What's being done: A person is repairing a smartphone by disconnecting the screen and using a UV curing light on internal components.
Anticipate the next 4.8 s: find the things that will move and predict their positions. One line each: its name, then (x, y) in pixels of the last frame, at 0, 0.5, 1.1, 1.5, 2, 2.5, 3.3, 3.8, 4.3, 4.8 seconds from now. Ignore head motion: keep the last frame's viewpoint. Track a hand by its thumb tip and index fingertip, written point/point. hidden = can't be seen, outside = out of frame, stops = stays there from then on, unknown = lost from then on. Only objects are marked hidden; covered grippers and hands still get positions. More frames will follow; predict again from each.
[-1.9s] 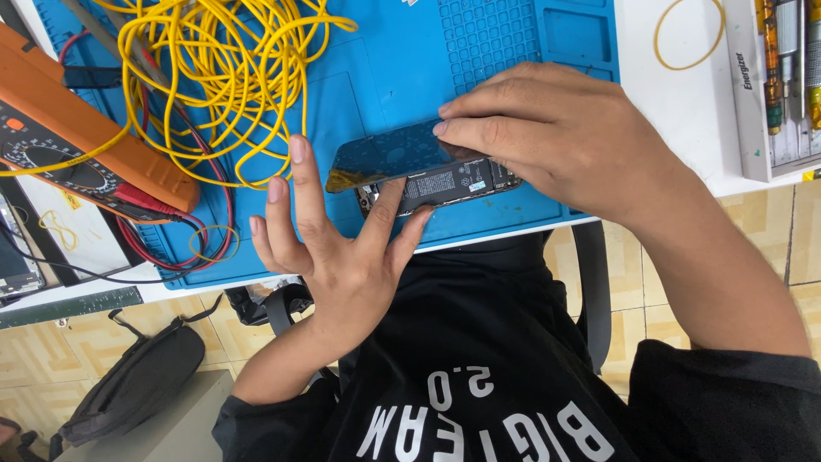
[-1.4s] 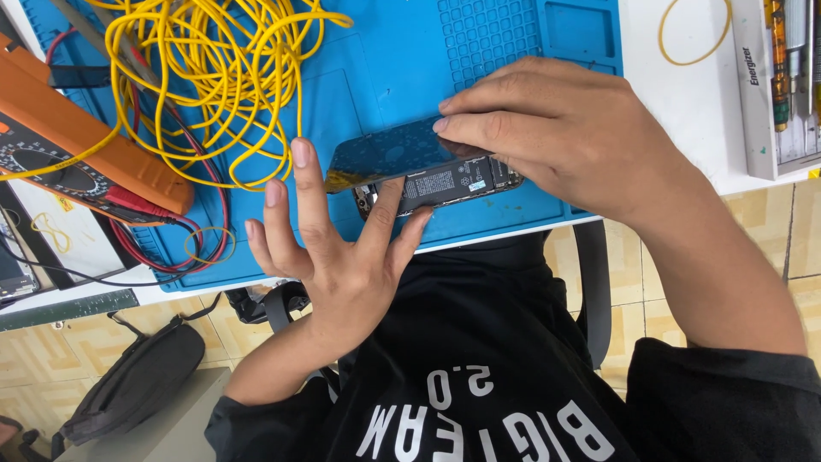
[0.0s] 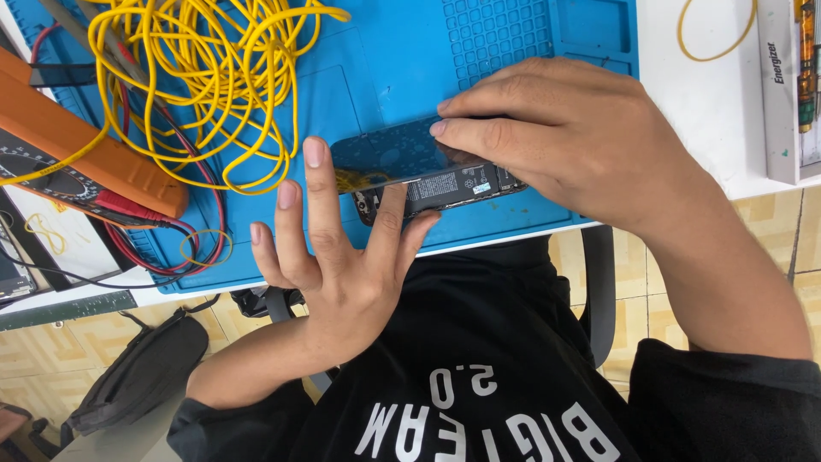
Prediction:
black smartphone screen: (417, 150) (417, 149) (419, 150) (420, 149) (421, 149) (419, 150) (419, 140) (435, 138) (443, 145) (442, 146)
left hand: (442, 222)/(398, 192) (441, 219)/(397, 188) (440, 220)/(398, 191) (440, 222)/(400, 187) (452, 221)/(397, 197) (439, 221)/(397, 189) (405, 205)/(419, 99) (398, 164)/(407, 130) (354, 153)/(387, 155) (348, 154)/(383, 154)
right hand: (469, 138)/(443, 131) (468, 136)/(445, 126) (467, 137)/(447, 132) (472, 135)/(450, 128) (472, 132)/(451, 130) (472, 141)/(450, 125) (475, 135)/(447, 110) (474, 142)/(458, 108) (460, 245)/(446, 228) (459, 187)/(440, 183)

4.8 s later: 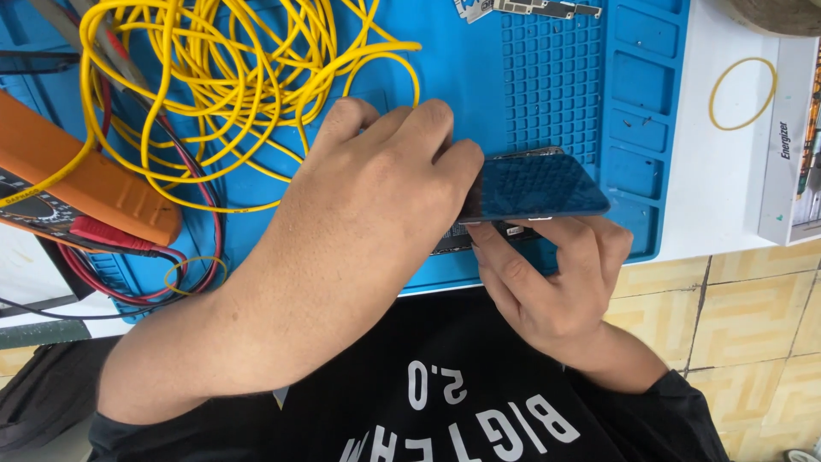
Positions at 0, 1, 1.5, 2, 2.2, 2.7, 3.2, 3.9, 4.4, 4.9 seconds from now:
black smartphone screen: (498, 190) (500, 189) (501, 189) (500, 188) (501, 188) (501, 188) (501, 187) (500, 183) (487, 203) (470, 193)
left hand: (389, 186)/(435, 193) (408, 181)/(433, 197) (417, 178)/(433, 197) (425, 173)/(435, 197) (410, 175)/(435, 195) (413, 176)/(434, 195) (417, 172)/(432, 196) (410, 185)/(431, 202) (451, 258)/(476, 153) (431, 234)/(480, 147)
right hand: (490, 223)/(478, 220) (491, 220)/(479, 218) (488, 216)/(478, 217) (484, 212)/(479, 219) (485, 214)/(479, 217) (489, 218)/(480, 216) (491, 216)/(480, 221) (486, 214)/(479, 212) (596, 310)/(576, 273) (446, 29)/outside

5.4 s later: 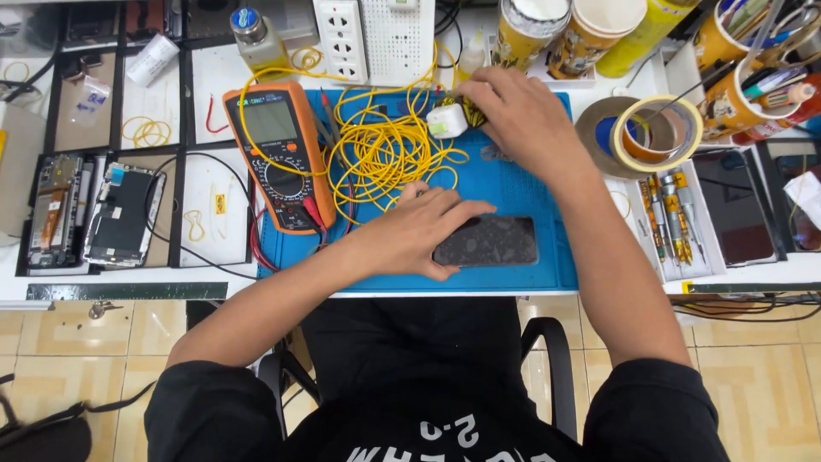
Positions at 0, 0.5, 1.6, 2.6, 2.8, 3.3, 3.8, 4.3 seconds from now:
yellow-black UV curing lamp with white top: (462, 115) (507, 103) (579, 88) (580, 96) (594, 109) (575, 136) (564, 145) (558, 144)
left hand: (457, 270)/(490, 213) (459, 270)/(488, 215) (464, 269)/(487, 219) (458, 273)/(478, 224) stops
right hand: (492, 123)/(465, 86) (508, 130)/(527, 75) (634, 58)/(562, 46) (641, 75)/(556, 56) (640, 125)/(599, 69) (622, 164)/(577, 94) (606, 170)/(559, 103) (601, 161)/(550, 102)

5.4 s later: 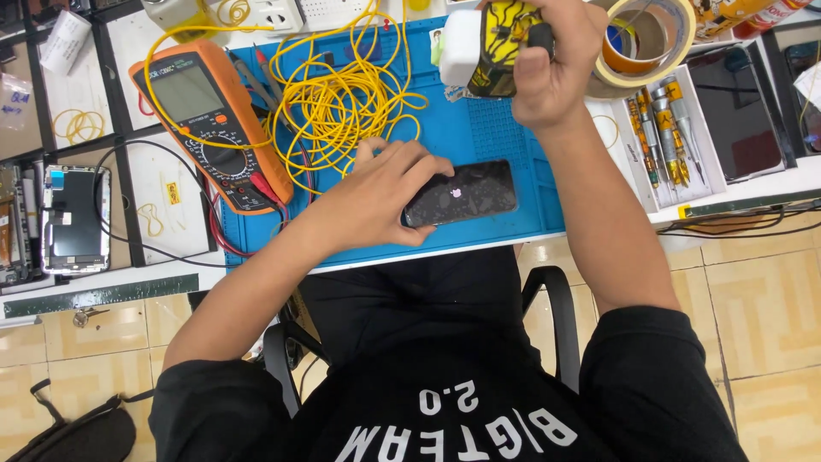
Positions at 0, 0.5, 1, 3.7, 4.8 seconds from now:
yellow-black UV curing lamp with white top: (494, 49) (508, 32) (522, 15) hidden hidden
double-edged razor blade: (457, 92) hidden hidden (459, 86) (418, 31)
left hand: (432, 228)/(448, 175) (461, 102)/(466, 80) (474, 89)/(468, 79) (452, 93)/(432, 76) (409, 40)/(409, 29)

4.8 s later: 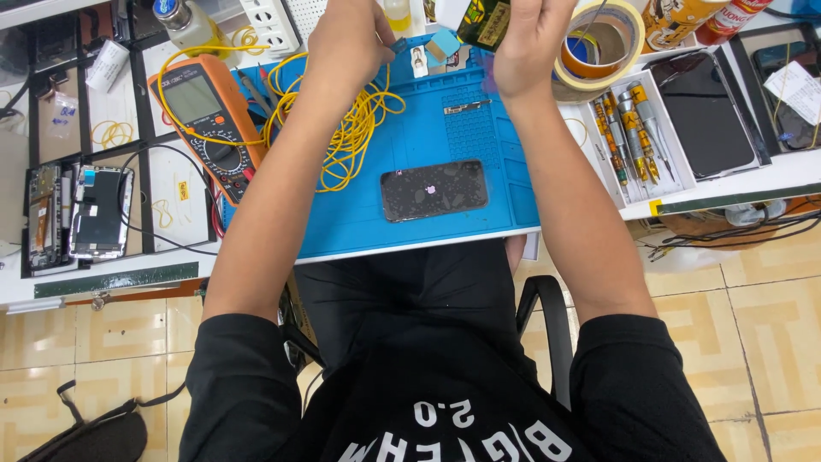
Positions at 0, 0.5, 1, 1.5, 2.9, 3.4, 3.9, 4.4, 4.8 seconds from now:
yellow-black UV curing lamp with white top: hidden hidden (454, 21) (405, 74) (379, 83) (379, 86) (377, 86) (369, 59) (354, 44)
left hand: (394, 57)/(393, 47) (407, 57)/(386, 26) (379, 1)/(363, 16) (428, 133)/(382, 15) (405, 117)/(375, 29) (405, 117)/(375, 29) (412, 120)/(379, 37) (385, 95)/(338, 20) (335, 57)/outside

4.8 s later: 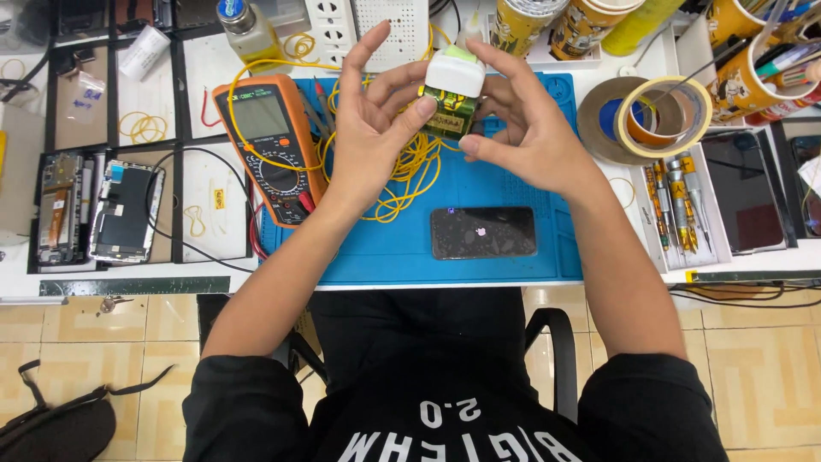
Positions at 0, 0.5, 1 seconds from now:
yellow-black UV curing lamp with white top: (450, 95) (458, 98) (488, 66)
left hand: (429, 105)/(388, 33) (419, 90)/(412, 58) (430, 106)/(413, 66)
right hand: (460, 139)/(472, 43) (455, 130)/(472, 53) (481, 91)/(516, 30)

